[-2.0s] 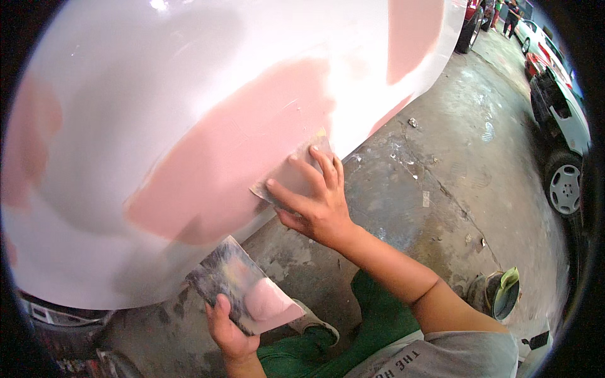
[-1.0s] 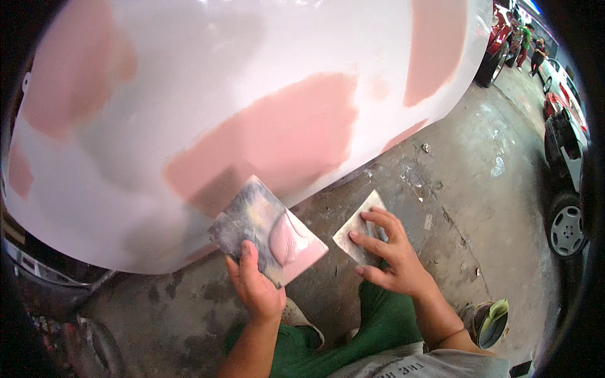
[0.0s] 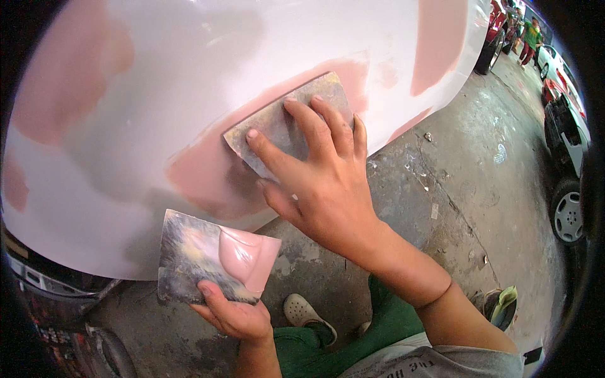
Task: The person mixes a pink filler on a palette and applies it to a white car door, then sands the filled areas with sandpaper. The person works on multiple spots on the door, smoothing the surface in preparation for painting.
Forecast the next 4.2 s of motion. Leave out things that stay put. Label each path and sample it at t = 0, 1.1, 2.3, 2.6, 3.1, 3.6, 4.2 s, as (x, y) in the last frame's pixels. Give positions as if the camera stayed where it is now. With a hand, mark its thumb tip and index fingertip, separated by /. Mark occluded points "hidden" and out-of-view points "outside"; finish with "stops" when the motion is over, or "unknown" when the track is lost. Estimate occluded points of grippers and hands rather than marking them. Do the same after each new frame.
metal palette with pink filler: (216, 259) (219, 274) (224, 266) (260, 243) (311, 238) (276, 224) (261, 236)
metal filler spreader: (288, 128) (314, 195) (306, 191) (328, 203) (364, 238) (350, 230) (346, 100)
left hand: (201, 283)/(187, 278) (206, 304)/(186, 285) (223, 297)/(197, 282) (233, 255)/(230, 242) (289, 234)/(288, 222) (269, 244)/(247, 225) (254, 256)/(233, 240)
right hand: (279, 187)/(259, 141) (306, 228)/(296, 203) (297, 221)/(289, 200) (319, 237)/(316, 205) (370, 276)/(354, 242) (351, 286)/(330, 256) (337, 149)/(329, 106)

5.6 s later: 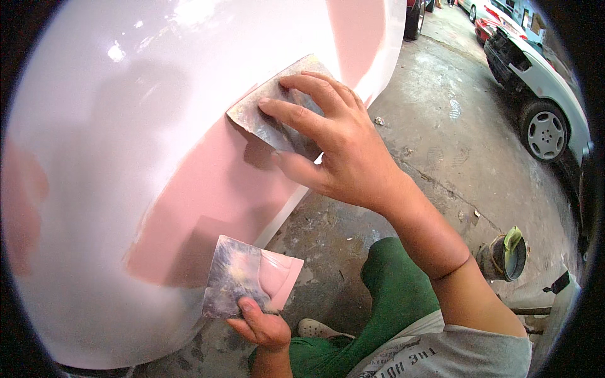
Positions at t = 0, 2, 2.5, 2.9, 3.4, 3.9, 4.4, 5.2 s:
metal palette with pink filler: (251, 278) (235, 302) (295, 259) (236, 302) (219, 339) (239, 332) (270, 305) (335, 273)
metal filler spreader: (284, 109) (296, 206) (347, 276) (318, 196) (270, 233) (315, 183) (323, 196) (376, 190)
left hand: (242, 300)/(216, 286) (221, 325)/(205, 321) (285, 268)/(282, 257) (207, 308)/(217, 287) (191, 348)/(209, 333) (208, 340)/(218, 321) (235, 315)/(246, 297) (313, 280)/(310, 262)
right hand: (284, 157)/(272, 109) (297, 238)/(285, 217) (371, 309)/(341, 287) (316, 215)/(316, 188) (267, 250)/(274, 221) (326, 192)/(321, 179) (326, 210)/(321, 191) (401, 181)/(367, 178)

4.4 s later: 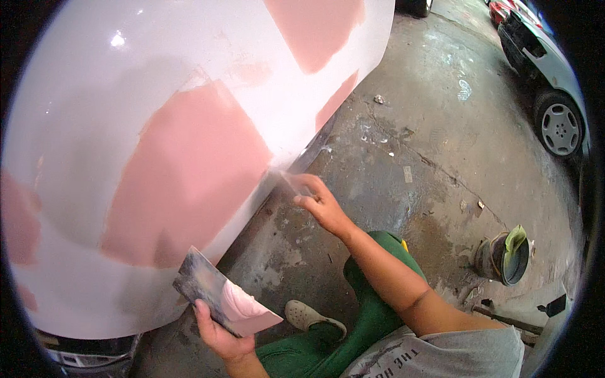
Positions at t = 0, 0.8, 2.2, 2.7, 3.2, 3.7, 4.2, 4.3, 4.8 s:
metal palette with pink filler: (224, 295) (291, 270) (237, 327) (279, 301) (366, 248) (312, 206) (292, 204) (300, 205) (259, 206)
metal filler spreader: (293, 183) (345, 180) (237, 275) (268, 234) (386, 158) (364, 195) (375, 243) (359, 256) (369, 198)
left hand: (190, 302)/(203, 285) (263, 276)/(267, 255) (222, 334)/(225, 317) (257, 302)/(256, 283) (334, 243)/(338, 228) (311, 221)/(310, 205) (278, 209)/(280, 199) (286, 213)/(289, 201) (249, 225)/(238, 205)
right hand: (295, 199)/(292, 177) (374, 172)/(338, 166) (257, 156)/(260, 102) (314, 199)/(304, 175) (413, 166)/(389, 158) (379, 218)/(352, 206) (380, 268)/(356, 268) (370, 277)/(348, 276) (378, 226)/(351, 213)

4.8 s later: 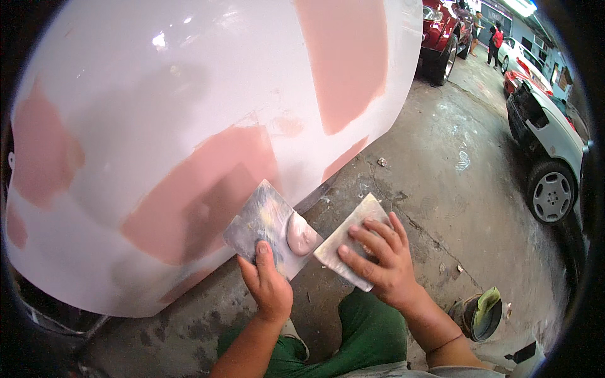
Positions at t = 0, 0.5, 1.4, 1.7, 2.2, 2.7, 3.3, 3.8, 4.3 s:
metal palette with pink filler: (270, 232) (226, 240) (220, 272) (220, 273) (222, 274) (224, 273) (220, 276) (267, 249) (267, 234)
metal filler spreader: (356, 242) (349, 242) (282, 180) (299, 168) (301, 166) (301, 168) (301, 169) (327, 227) (355, 238)
left hand: (261, 243)/(252, 227) (205, 254)/(188, 242) (215, 289)/(175, 263) (207, 286)/(179, 260) (209, 287)/(185, 264) (211, 291)/(191, 265) (210, 294)/(187, 270) (244, 246)/(245, 235) (249, 242)/(242, 225)
right hand: (359, 265)/(341, 250) (367, 241)/(346, 232) (264, 198)/(280, 169) (276, 187)/(296, 162) (283, 182)/(302, 157) (282, 182)/(303, 157) (294, 186)/(308, 166) (329, 255)/(319, 216) (350, 275)/(341, 242)

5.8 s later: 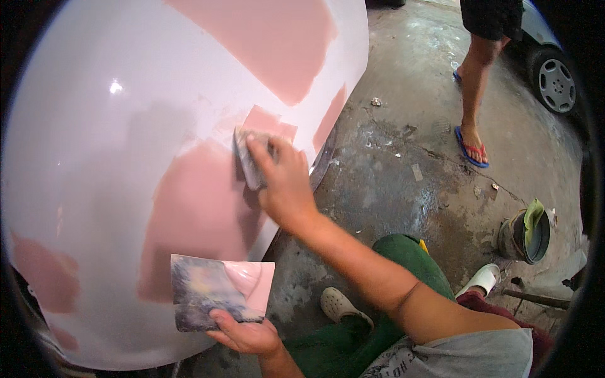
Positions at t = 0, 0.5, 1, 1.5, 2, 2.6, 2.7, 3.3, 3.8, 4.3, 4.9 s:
metal palette with pink filler: (220, 292) (225, 289) (216, 292) (284, 251) (257, 256) (250, 303) (253, 303) (254, 305) (255, 307) (267, 285) (309, 250)
metal filler spreader: (252, 157) (264, 129) (242, 198) (325, 265) (328, 230) (335, 188) (333, 173) (257, 164) (251, 156) (300, 196) (389, 190)
left hand: (211, 312)/(198, 305) (212, 312)/(201, 301) (210, 315)/(188, 307) (273, 259)/(273, 246) (258, 275)/(245, 258) (236, 319)/(226, 311) (237, 323)/(225, 315) unknown
right hand: (271, 181)/(254, 140) (286, 153)/(266, 116) (260, 216)/(235, 183) (339, 281)/(308, 266) (347, 256)/(316, 252) (372, 159)/(330, 162) (372, 148)/(327, 149) (269, 204)/(244, 183) (261, 201)/(235, 176) (309, 228)/(291, 204) (397, 208)/(387, 176)

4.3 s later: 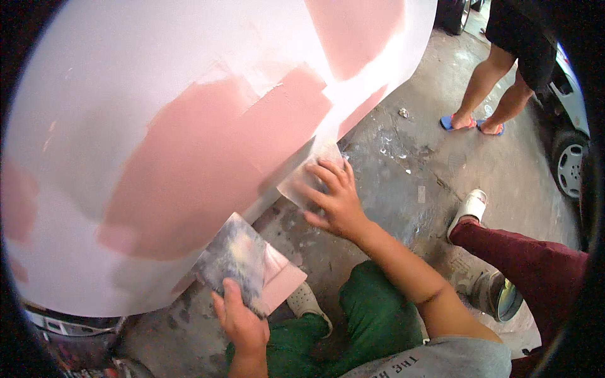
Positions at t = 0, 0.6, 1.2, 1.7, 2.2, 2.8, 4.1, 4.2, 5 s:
metal palette with pink filler: (248, 265) (310, 241) (298, 230) (329, 238) (338, 253) (360, 249) (361, 230) (332, 236) (348, 245)
metal filler spreader: (312, 178) (415, 204) (400, 242) (380, 167) (335, 102) (272, 187) (313, 216) (325, 220) (338, 100)
left hand: (224, 277)/(220, 264) (283, 240)/(286, 222) (283, 251)/(270, 216) (315, 239)/(315, 233) (333, 251)/(333, 246) (353, 242)/(354, 241) (333, 231)/(333, 227) (326, 228)/(331, 223) (333, 238)/(337, 232)
right hand: (309, 214)/(301, 183) (418, 225)/(417, 189) (397, 276)/(373, 262) (378, 202)/(383, 157) (338, 131)/(333, 87) (285, 207)/(278, 165) (316, 246)/(308, 204) (328, 253)/(324, 209) (343, 133)/(337, 87)

